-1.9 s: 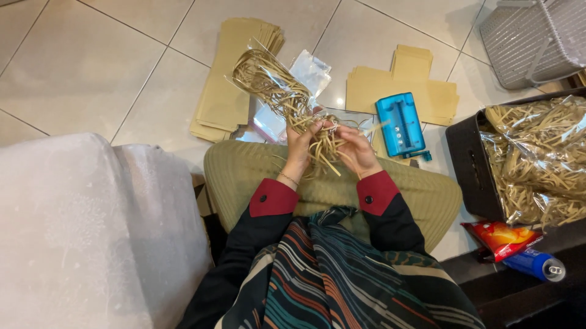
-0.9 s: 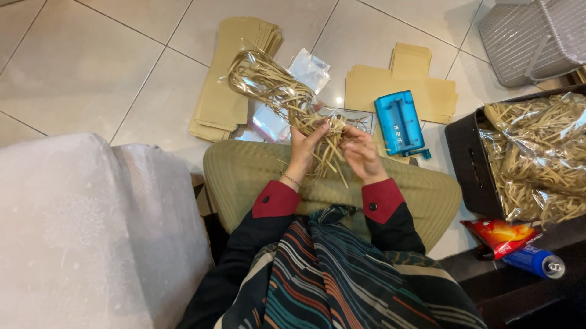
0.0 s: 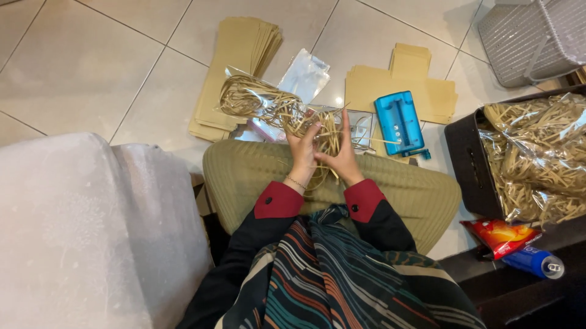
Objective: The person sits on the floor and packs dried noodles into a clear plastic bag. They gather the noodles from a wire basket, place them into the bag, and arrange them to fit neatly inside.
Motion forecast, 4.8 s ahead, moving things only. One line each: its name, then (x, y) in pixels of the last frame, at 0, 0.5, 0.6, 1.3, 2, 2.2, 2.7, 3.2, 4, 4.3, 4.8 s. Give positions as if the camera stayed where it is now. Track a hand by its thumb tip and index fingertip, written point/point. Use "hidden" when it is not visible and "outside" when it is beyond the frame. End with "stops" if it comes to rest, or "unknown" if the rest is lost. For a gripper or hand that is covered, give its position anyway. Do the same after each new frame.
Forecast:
clear plastic bag of tan noodle-like strips: (277, 107) (283, 97) (281, 97) (288, 102) (278, 105) (278, 102) (291, 102) (291, 97) (266, 96) (285, 94) (291, 107)
left hand: (319, 126)/(296, 116) (325, 123)/(302, 107) (327, 123)/(303, 107) (331, 127)/(314, 111) (329, 124)/(308, 112) (330, 129)/(311, 115) (340, 137)/(324, 120) (335, 126)/(320, 113) (307, 114)/(290, 109) (327, 119)/(309, 108) (330, 129)/(314, 121)
right hand: (309, 156)/(345, 109) (341, 132)/(350, 136) (339, 133)/(346, 133) (342, 133)/(367, 122) (341, 140)/(343, 130) (337, 144)/(339, 127) (358, 128)/(338, 117) (353, 131)/(341, 119) (345, 143)/(352, 131) (347, 133)/(349, 126) (326, 135)/(333, 122)

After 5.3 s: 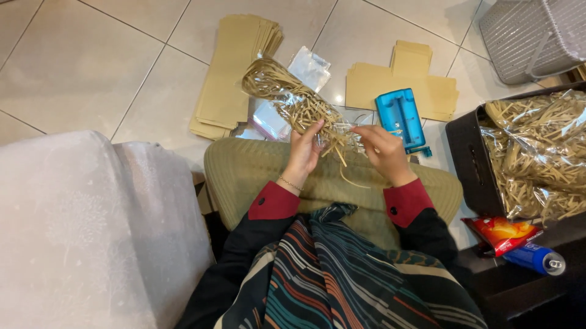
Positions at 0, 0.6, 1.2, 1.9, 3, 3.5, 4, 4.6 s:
clear plastic bag of tan noodle-like strips: (291, 101) (303, 103) (288, 101) (277, 95) (264, 104) (273, 115) (274, 120) (286, 117)
left hand: (323, 118)/(315, 115) (327, 118)/(325, 123) (327, 124)/(318, 116) (317, 116)/(302, 109) (308, 121)/(283, 115) (314, 125)/(295, 123) (320, 137)/(300, 124) (328, 139)/(312, 128)
right hand: (362, 136)/(352, 128) (332, 152)/(328, 150) (331, 151)/(325, 131) (385, 115)/(374, 103) (347, 137)/(341, 135) (346, 139)/(359, 128) (341, 145)/(333, 133) (335, 145)/(341, 136)

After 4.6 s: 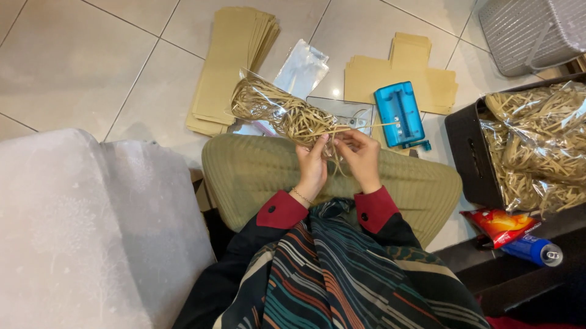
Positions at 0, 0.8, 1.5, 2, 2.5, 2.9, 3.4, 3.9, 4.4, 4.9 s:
clear plastic bag of tan noodle-like strips: (284, 112) (275, 110) (271, 105) (277, 110) (275, 117) (257, 113) (258, 114) (273, 103) (277, 104) (290, 124)
left hand: (326, 134)/(310, 123) (312, 124)/(301, 118) (313, 123)/(295, 117) (310, 122)/(297, 114) (318, 130)/(306, 124) (296, 119)/(287, 118) (304, 121)/(294, 123) (326, 128)/(311, 118) (326, 129)/(314, 123) (351, 146)/(347, 134)
right hand: (334, 141)/(340, 131) (382, 122)/(393, 102) (347, 147)/(349, 140) (350, 137)/(338, 122) (326, 138)/(329, 120) (355, 133)/(351, 128) (321, 161)/(321, 151) (342, 133)/(341, 132) (333, 140)/(326, 127) (345, 136)/(339, 136)

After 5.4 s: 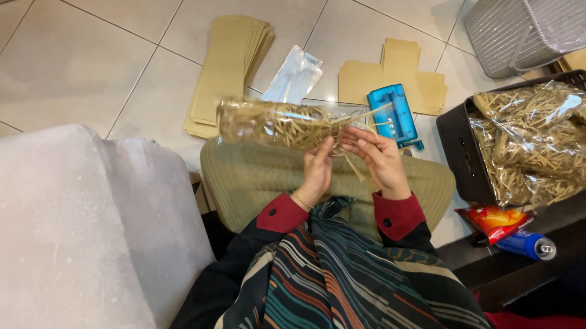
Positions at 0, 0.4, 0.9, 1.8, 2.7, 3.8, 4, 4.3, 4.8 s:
clear plastic bag of tan noodle-like strips: (279, 124) (285, 132) (282, 113) (308, 123) (297, 127) (309, 121) (325, 117) (326, 135) (286, 128)
left hand: (332, 134)/(331, 129) (340, 147)/(328, 126) (330, 139)/(319, 123) (315, 133)/(308, 121) (308, 137)/(302, 129) (315, 133)/(316, 123) (333, 163)/(352, 183) (344, 165)/(336, 98) (299, 127)/(273, 91)
right hand: (359, 141)/(349, 128) (360, 141)/(355, 120) (350, 154)/(335, 132) (341, 153)/(340, 141) (374, 134)/(378, 121) (350, 152)/(345, 144) (370, 132)/(367, 131) (341, 138)/(345, 142) (378, 141)/(363, 112)

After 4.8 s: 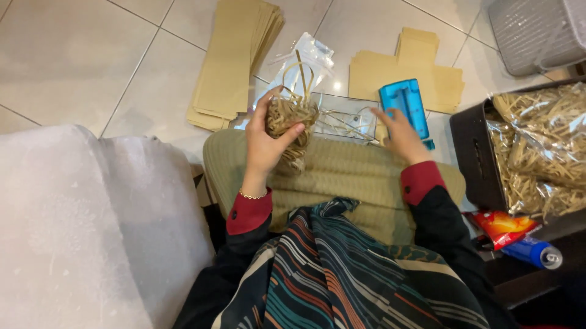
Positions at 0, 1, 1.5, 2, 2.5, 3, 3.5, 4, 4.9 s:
clear plastic bag of tan noodle-like strips: (291, 125) (292, 129) (296, 131) (327, 227) (350, 222) (350, 222) (359, 214) (356, 176) (356, 174)
small bunch of loose tan strips: (346, 124) (338, 129) (334, 131) (358, 109) (354, 134) (408, 145) (469, 149) (440, 160) (375, 167)
left hand: (305, 127)/(278, 87) (302, 127)/(283, 94) (307, 130)/(287, 96) (298, 235)/(350, 193) (340, 136)/(353, 137) (355, 176)/(347, 141) (369, 223)/(390, 202) (347, 165)/(368, 146) (375, 176)/(384, 144)
right hand: (387, 140)/(373, 108) (322, 126)/(327, 127) (323, 140)/(333, 137) (350, 112)/(355, 123) (343, 144)/(349, 141) (428, 114)/(420, 129) (512, 140)/(482, 144) (441, 160)/(425, 158) (371, 177)/(373, 176)

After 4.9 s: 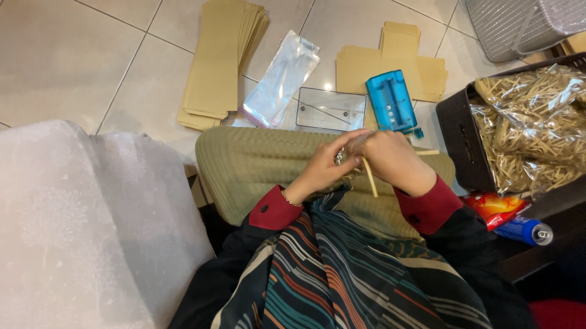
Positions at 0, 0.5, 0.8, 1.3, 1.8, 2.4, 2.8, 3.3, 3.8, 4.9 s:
small bunch of loose tan strips: (364, 154) (363, 146) (372, 143) (377, 138) (357, 142) hidden hidden hidden hidden hidden
left hand: (364, 159)/(370, 127) (347, 146)/(358, 129) (343, 143)/(354, 128) (344, 143)/(350, 125) (348, 143)/(355, 132) (358, 150)/(361, 130) (361, 148)/(360, 130) (358, 150)/(361, 131) (362, 166)/(366, 136) (358, 151)/(366, 134)
right hand: (361, 163)/(363, 162) (374, 149)/(366, 144) (503, 146)/(501, 140) (377, 141)/(388, 129) (353, 141)/(350, 139) (368, 151)/(365, 147) (368, 165)/(395, 107) (357, 140)/(358, 131) (376, 146)/(379, 152) (371, 155)/(365, 143)

